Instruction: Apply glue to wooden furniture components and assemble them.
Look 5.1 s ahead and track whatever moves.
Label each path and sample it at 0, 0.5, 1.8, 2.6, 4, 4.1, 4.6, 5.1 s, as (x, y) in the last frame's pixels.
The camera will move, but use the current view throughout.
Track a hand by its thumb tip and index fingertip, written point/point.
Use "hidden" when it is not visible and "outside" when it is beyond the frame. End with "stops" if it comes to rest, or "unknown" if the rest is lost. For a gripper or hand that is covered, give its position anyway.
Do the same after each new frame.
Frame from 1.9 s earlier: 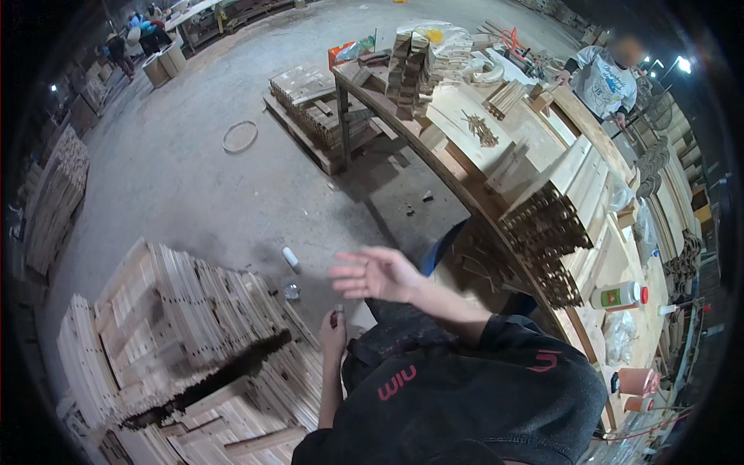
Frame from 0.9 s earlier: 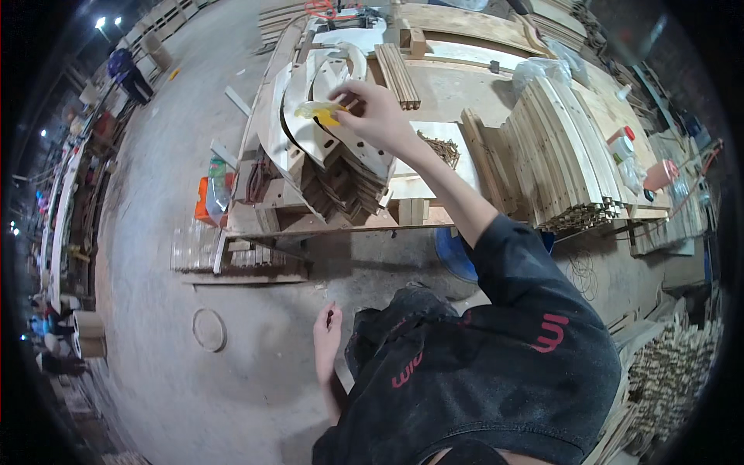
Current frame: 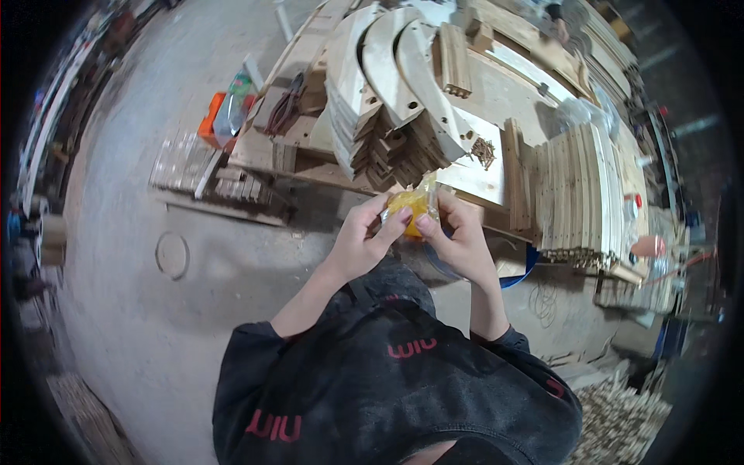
yellow glue bag: (412, 208) (403, 206) (430, 214) (440, 204) (434, 185) (435, 186) (422, 182) (373, 94)
left hand: (409, 216)/(407, 203) (402, 210)/(393, 208) (421, 216)/(423, 210) (430, 204)/(426, 197) (403, 199)/(404, 196) (408, 200)/(407, 193) (417, 205)/(411, 188) (320, 262)/(321, 266)
right hand: (415, 217)/(414, 212) (405, 205)/(417, 207) (418, 204)/(423, 204) (425, 196)/(434, 198) (408, 213)/(398, 180) (408, 214)/(397, 180) (423, 186)/(403, 179) (390, 88)/(404, 88)

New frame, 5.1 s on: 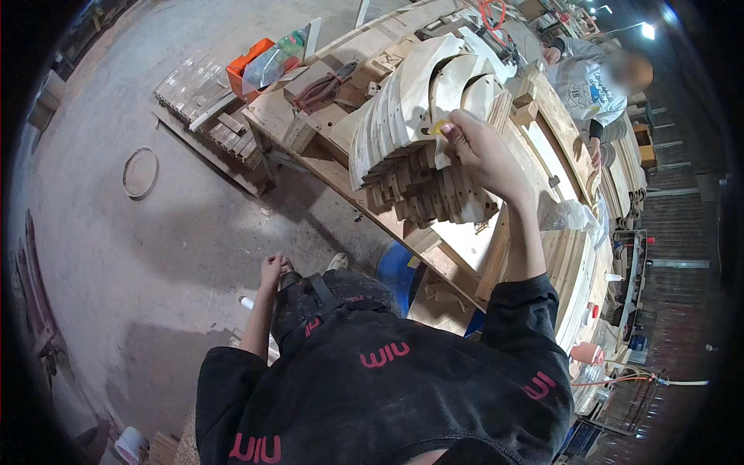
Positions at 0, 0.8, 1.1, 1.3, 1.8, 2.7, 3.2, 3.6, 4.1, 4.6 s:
yellow glue bag: (443, 130) (439, 130) (439, 130) (439, 130) (438, 136) (521, 205) (516, 224) (500, 207) (494, 207) (495, 204)
left hand: (280, 251)/(279, 254) (260, 289)/(257, 292) (261, 288)/(258, 292) (262, 289)/(259, 293) (259, 288)/(257, 290) (266, 282)/(262, 283) stops
right hand: (446, 127)/(456, 132) (441, 120)/(445, 124) (440, 120)/(443, 123) (441, 122)/(442, 124) (440, 124)/(438, 124) (528, 181)/(513, 197) (532, 200)/(507, 221) (508, 203)/(501, 212) (500, 200)/(499, 208) (500, 195)/(497, 204)

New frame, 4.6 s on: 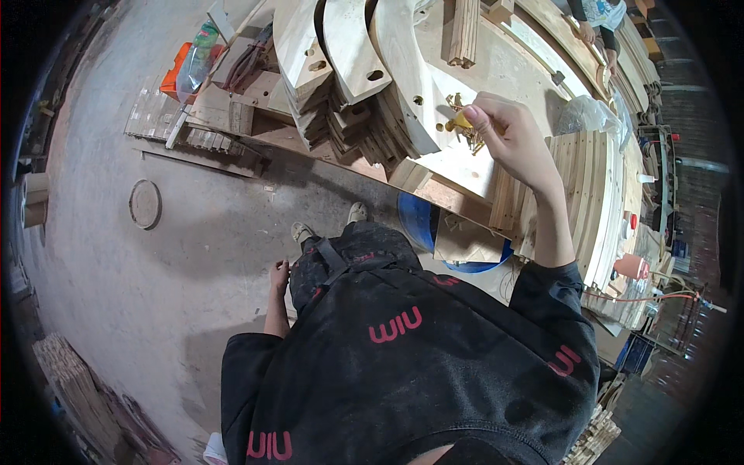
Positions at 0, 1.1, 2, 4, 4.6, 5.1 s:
yellow glue bag: (464, 120) (481, 20) outside outside outside outside
left hand: (286, 258)/(284, 259) (288, 250)/(290, 254) (255, 234)/(258, 236) (256, 215)/(259, 218) (260, 211)/(261, 215) (263, 216)/(267, 221)
right hand: (463, 108)/(470, 118) outside/(481, 12) outside outside outside outside

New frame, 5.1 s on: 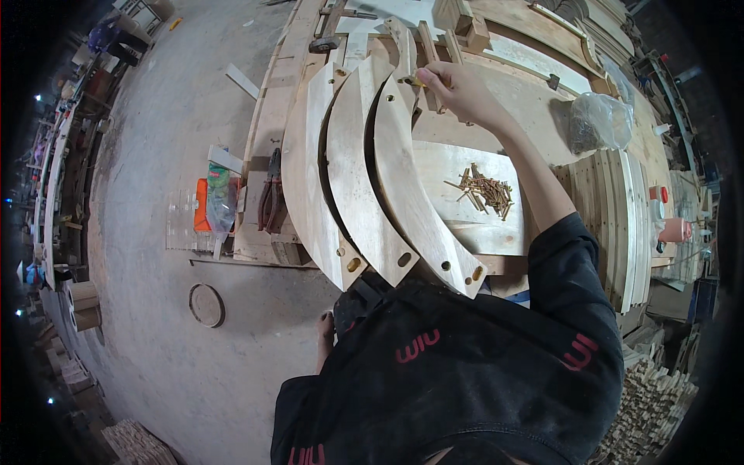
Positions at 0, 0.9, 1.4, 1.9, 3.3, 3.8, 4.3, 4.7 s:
yellow glue bag: (418, 80) (463, 130) (480, 190) hidden (468, 203) (474, 205) (470, 205) (463, 202)
curved wooden piece with holes: (306, 172) (306, 172) (308, 187) (311, 170) (295, 191) (292, 181) (199, 69) (315, 170)
left hand: (328, 308)/(333, 311) (246, 249)/(259, 242) (367, 146)/(348, 111) (360, 158)/(342, 112) (335, 116)/(324, 79) (303, 142)/(273, 134) (179, 81)/(163, 42) (277, 183)/(287, 174)
right hand: (417, 71)/(429, 87) (446, 99)/(449, 132) (471, 170)/(471, 183) unknown

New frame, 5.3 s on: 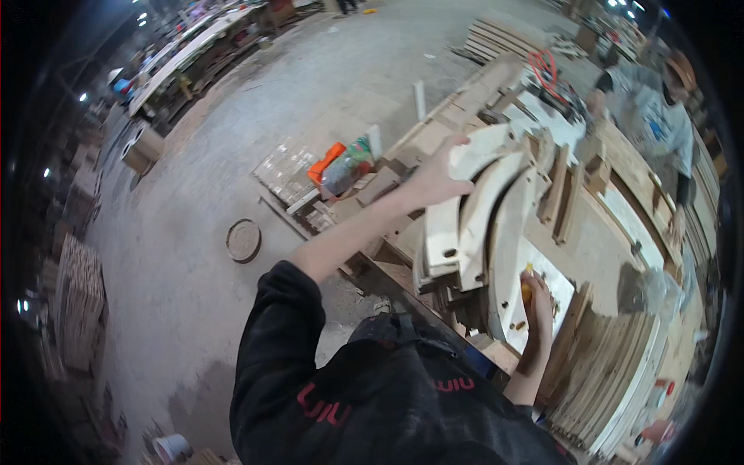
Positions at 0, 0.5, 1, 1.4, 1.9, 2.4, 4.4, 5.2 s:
yellow glue bag: (528, 287) (531, 288) (531, 286) (541, 281) (542, 247) (462, 261) (469, 263) (503, 215)
curved wooden piece with holes: (451, 186) (443, 182) (440, 186) (440, 192) (442, 198) (450, 212) hidden (451, 221)
left hand: (468, 188)/(464, 141) (460, 183)/(461, 140) (459, 184)/(455, 147) (461, 184)/(455, 150) (466, 183)/(464, 157) (471, 184)/(469, 160) unknown
right hand: (528, 269)/(523, 273) (537, 270)/(529, 276) (537, 268)/(529, 275) (547, 263)/(538, 269) (548, 229)/(528, 241) (463, 255)/(477, 266) (465, 254)/(494, 272) (503, 210)/(504, 232)

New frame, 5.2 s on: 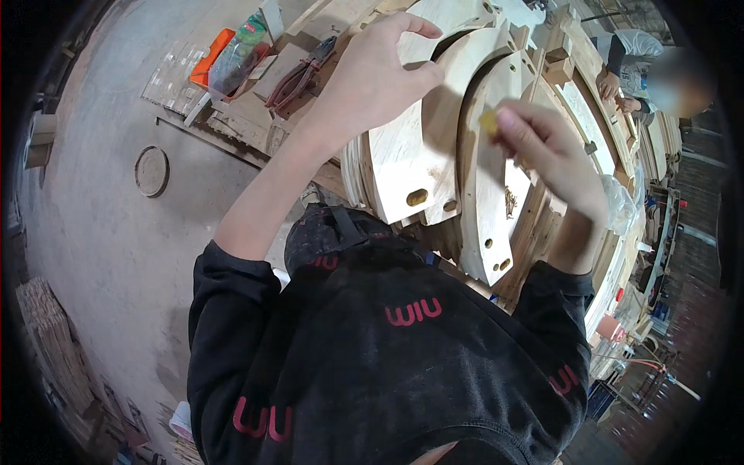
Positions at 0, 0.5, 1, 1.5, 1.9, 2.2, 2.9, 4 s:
yellow glue bag: (491, 122) (501, 20) (492, 13) (490, 14) (490, 16) (493, 19) (566, 154) (496, 172)
curved wooden piece with holes: (399, 116) (397, 77) (400, 74) (400, 73) (398, 73) (400, 73) (381, 55) (381, 55)
curved wooden piece with holes: (485, 169) (485, 169) (485, 169) (485, 169) (485, 169) (485, 169) (475, 168) (367, 43)
left hand: (434, 68)/(428, 38) (423, 73)/(423, 42) (422, 72)/(424, 40) (420, 72)/(422, 40) (423, 71)/(425, 40) (424, 72)/(425, 41) (502, 123)/(491, 66) (412, 11)/outside
right hand: (497, 119)/(487, 144) (501, 10)/(496, 34) (487, 4)/(491, 33) (486, 3)/(491, 33) (488, 6)/(494, 34) (491, 12)/(499, 39) (585, 129)/(569, 138) (467, 171)/(481, 179)

